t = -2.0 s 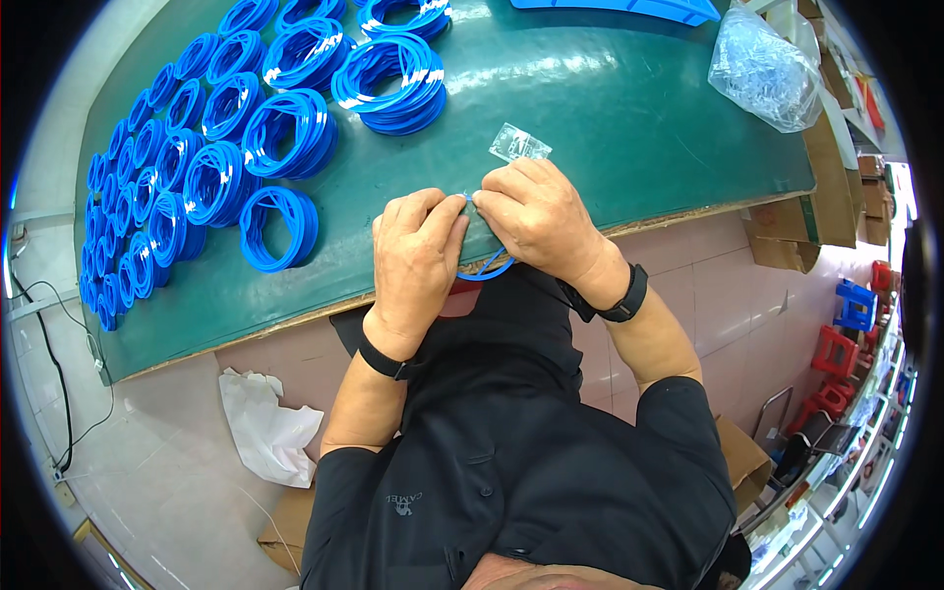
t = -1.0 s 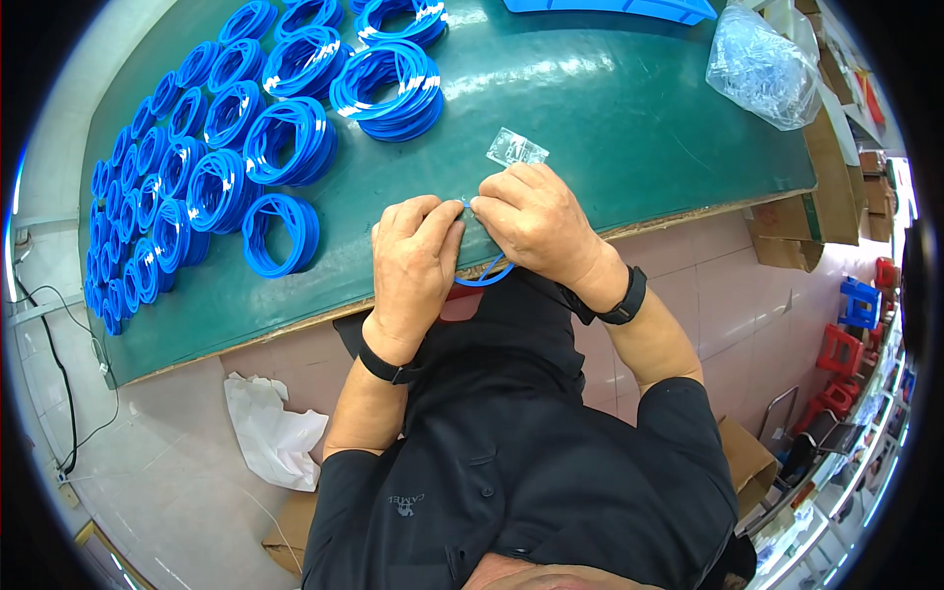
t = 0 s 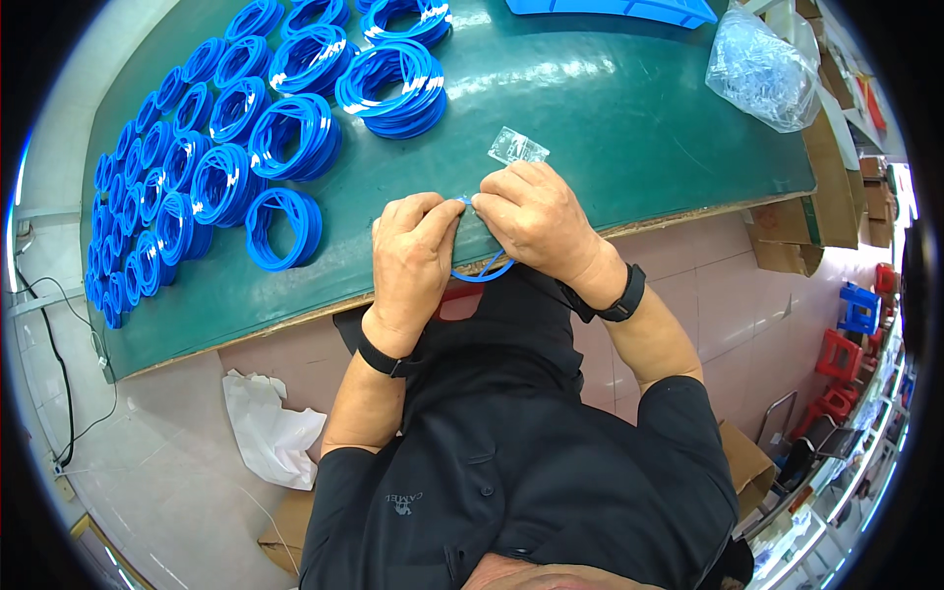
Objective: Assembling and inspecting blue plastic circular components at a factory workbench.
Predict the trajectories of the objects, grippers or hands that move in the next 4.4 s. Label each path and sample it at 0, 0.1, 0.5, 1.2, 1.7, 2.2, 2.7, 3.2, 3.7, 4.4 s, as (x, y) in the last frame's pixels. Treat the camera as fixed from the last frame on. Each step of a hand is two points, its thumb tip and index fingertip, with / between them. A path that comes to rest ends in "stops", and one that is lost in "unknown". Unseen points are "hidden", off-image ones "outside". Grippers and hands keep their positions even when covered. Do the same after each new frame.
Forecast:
left hand: (455, 218)/(460, 205) (455, 218)/(460, 205) (453, 218)/(459, 203) (453, 217)/(458, 201) (456, 217)/(461, 204) (455, 217)/(461, 202) (455, 217)/(459, 204) (477, 255)/(462, 207) (497, 282)/(464, 211) (495, 280)/(467, 211)

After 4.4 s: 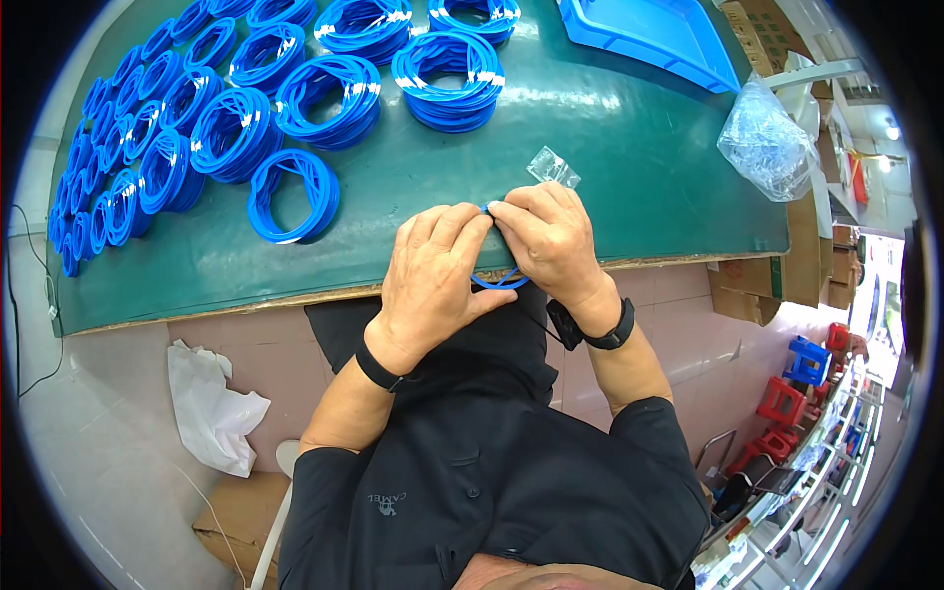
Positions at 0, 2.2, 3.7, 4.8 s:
small clear plastic card: (553, 170) (553, 170) (552, 178) (525, 204)
right hand: (504, 222)/(498, 209) (502, 224)/(495, 210) (542, 185)/(555, 165) (509, 199)/(507, 191)

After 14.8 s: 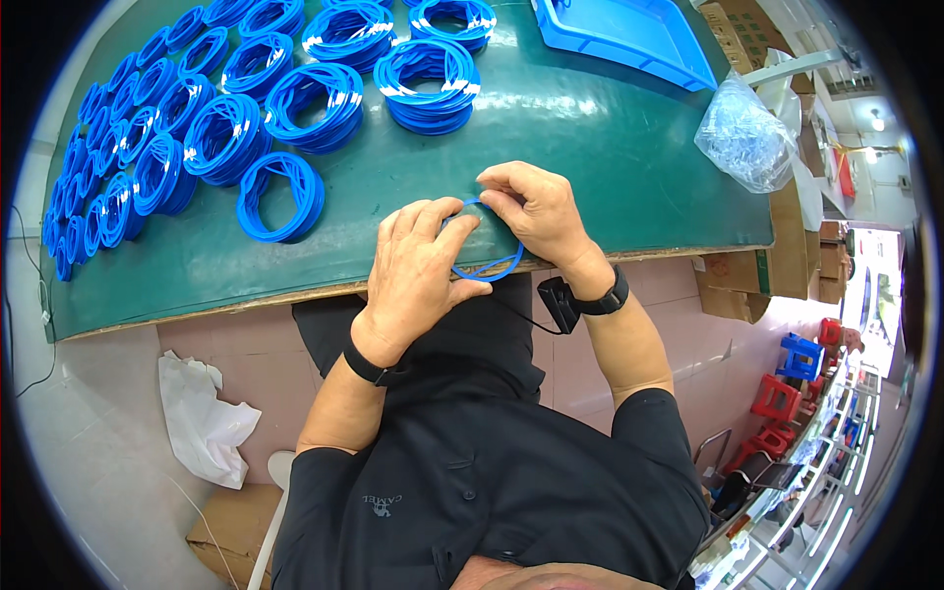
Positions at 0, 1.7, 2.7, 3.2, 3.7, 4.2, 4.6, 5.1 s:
thin blue plastic ring: (478, 240) (476, 238) (475, 238) (476, 237) (476, 236) (483, 234) (490, 235) (495, 232)
small clear plastic card: (497, 189) (500, 187) (506, 182) (523, 161) (532, 167) stops
right hand: (484, 194)/(485, 177) (487, 193)/(486, 178) (488, 186)/(489, 169) (512, 161)/(520, 139) (490, 206)/(495, 193) (486, 196)/(488, 193) (491, 194)/(494, 194) (496, 198)/(499, 195)

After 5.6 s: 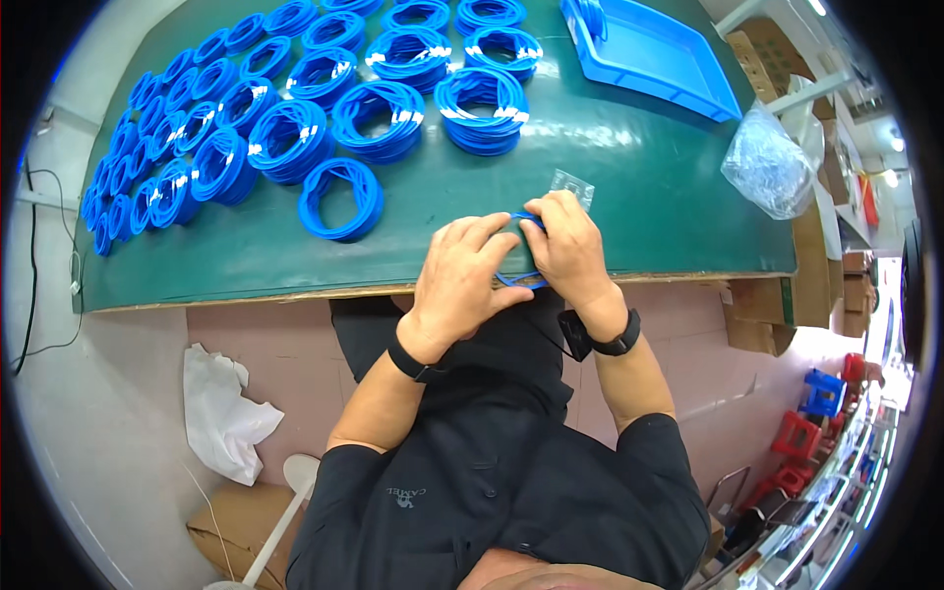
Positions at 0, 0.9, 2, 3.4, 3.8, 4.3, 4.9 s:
clear plastic film strip: hidden hidden (525, 314) (578, 279) (571, 290) (629, 281) (771, 196)
left hand: (522, 294)/(515, 240) (521, 294)/(518, 229) (520, 291)/(514, 231) (514, 277)/(513, 234) (518, 278)/(515, 235) (509, 276)/(509, 231) (500, 277)/(502, 234)
right hand: (527, 221)/(530, 208) (523, 228)/(528, 224) (533, 324)/(542, 320) (622, 281)/(615, 278) (622, 281)/(616, 277) (687, 264)/(681, 259) (787, 191)/(786, 185)

